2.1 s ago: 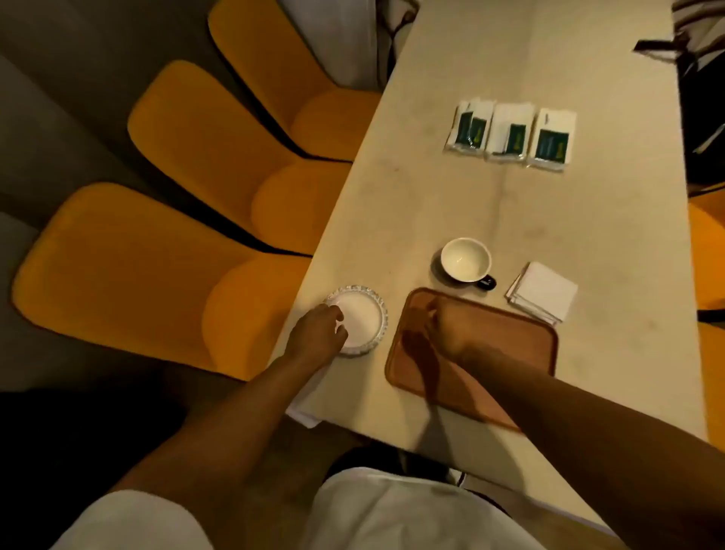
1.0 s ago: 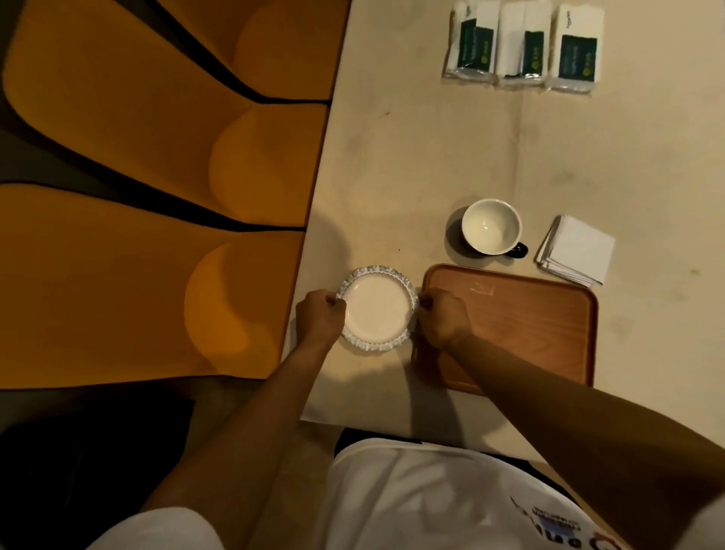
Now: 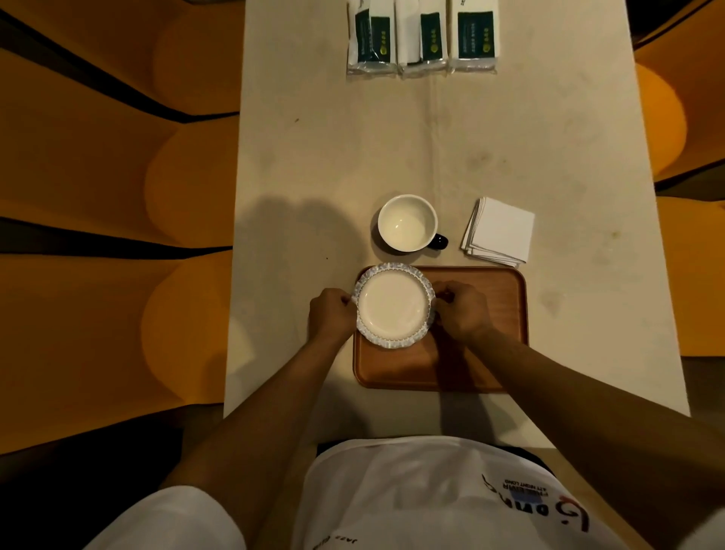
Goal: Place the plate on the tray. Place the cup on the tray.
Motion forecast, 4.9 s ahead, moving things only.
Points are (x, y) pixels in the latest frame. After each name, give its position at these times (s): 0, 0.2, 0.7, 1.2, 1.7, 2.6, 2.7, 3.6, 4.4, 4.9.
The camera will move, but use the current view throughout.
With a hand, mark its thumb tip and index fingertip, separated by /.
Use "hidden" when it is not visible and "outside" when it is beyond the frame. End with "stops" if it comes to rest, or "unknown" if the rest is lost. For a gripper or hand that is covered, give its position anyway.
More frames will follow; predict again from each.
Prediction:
dark cup with white interior: (408, 223) (408, 223) (408, 223) (409, 223) (431, 237) (499, 285) stops
left hand: (348, 305)/(352, 316) (346, 304)/(352, 311) (351, 269)/(352, 273) (383, 190)/(394, 209) (402, 251)/(411, 221) (476, 300)/(472, 269) (476, 301)/(471, 271) (477, 301)/(471, 273) (473, 226)/(461, 217) (489, 230)/(480, 232)
right hand: (438, 302)/(427, 295) (438, 301)/(427, 294) (453, 257)/(457, 249) (440, 228)/(424, 225) (470, 246)/(456, 226) (537, 288)/(522, 264) (538, 287)/(523, 263) (540, 295)/(527, 267) (550, 242)/(539, 247) (528, 221)/(523, 230)

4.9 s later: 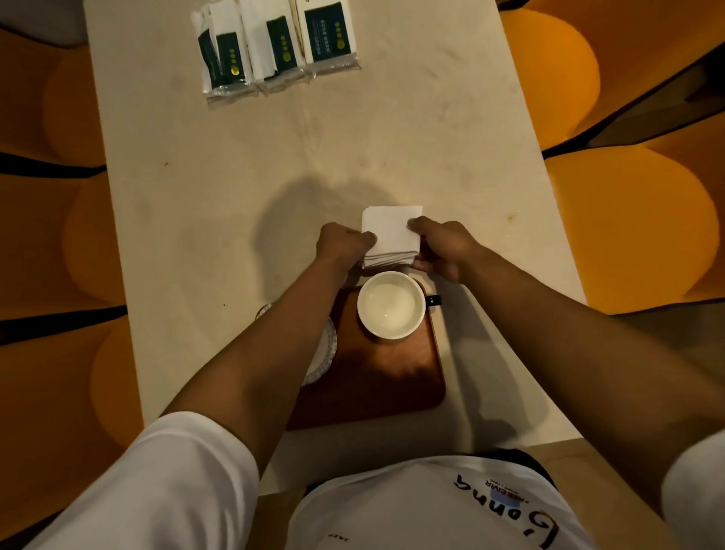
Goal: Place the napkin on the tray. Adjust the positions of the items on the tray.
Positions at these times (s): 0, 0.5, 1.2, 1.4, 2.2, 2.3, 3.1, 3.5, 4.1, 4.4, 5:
white plate with patterned rim: (301, 345) (301, 345) (301, 345) (301, 345) (301, 345) (301, 345) (301, 345) (301, 345) (293, 341) (295, 352) (298, 379)
stack of white napkins: (392, 235) (381, 245) (389, 380) (390, 374) (400, 376) (399, 377) stops
left hand: (376, 243)/(369, 246) (360, 251)/(359, 252) (366, 398)/(354, 366) (369, 392)/(355, 368) (383, 388)/(365, 353) (388, 392)/(370, 349) (382, 393)/(367, 353) (285, 378)/(272, 360) (249, 349)/(255, 336) (251, 362)/(257, 348) (253, 388)/(258, 376)
right hand: (410, 227)/(410, 236) (402, 240)/(395, 241) (417, 384)/(410, 377) (420, 377)/(416, 369) (425, 368)/(429, 349) (425, 375)/(423, 340) (415, 379)/(413, 345) (343, 360)/(342, 361) (327, 338)/(329, 322) (333, 349)/(332, 334) (338, 373)/(341, 358)

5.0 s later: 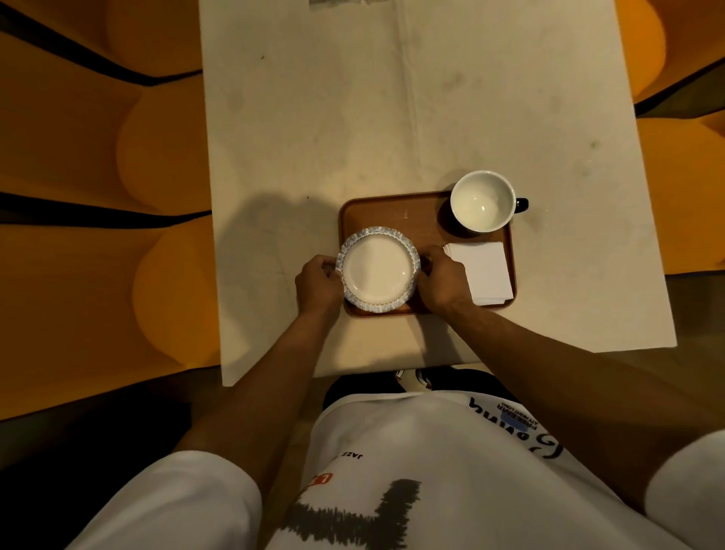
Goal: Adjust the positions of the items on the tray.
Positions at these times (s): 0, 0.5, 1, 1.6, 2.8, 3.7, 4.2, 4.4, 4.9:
dark cup with white interior: (483, 202) (483, 202) (483, 202) (483, 202) (430, 207) (418, 208) stops
left hand: (333, 273)/(336, 265) (334, 278)/(336, 270) (335, 281)/(335, 271) (445, 185)/(448, 197) (408, 152)/(430, 180) (473, 271)/(484, 253) (460, 278)/(474, 252) (462, 282)/(469, 251) (463, 280)/(454, 250)
right hand: (418, 267)/(418, 256) (420, 271)/(419, 262) (419, 277)/(421, 265) (541, 234)/(534, 225) (461, 211)/(459, 194) (503, 285)/(510, 279) (498, 292)/(502, 296) (493, 286)/(500, 286) (498, 258)/(497, 257)

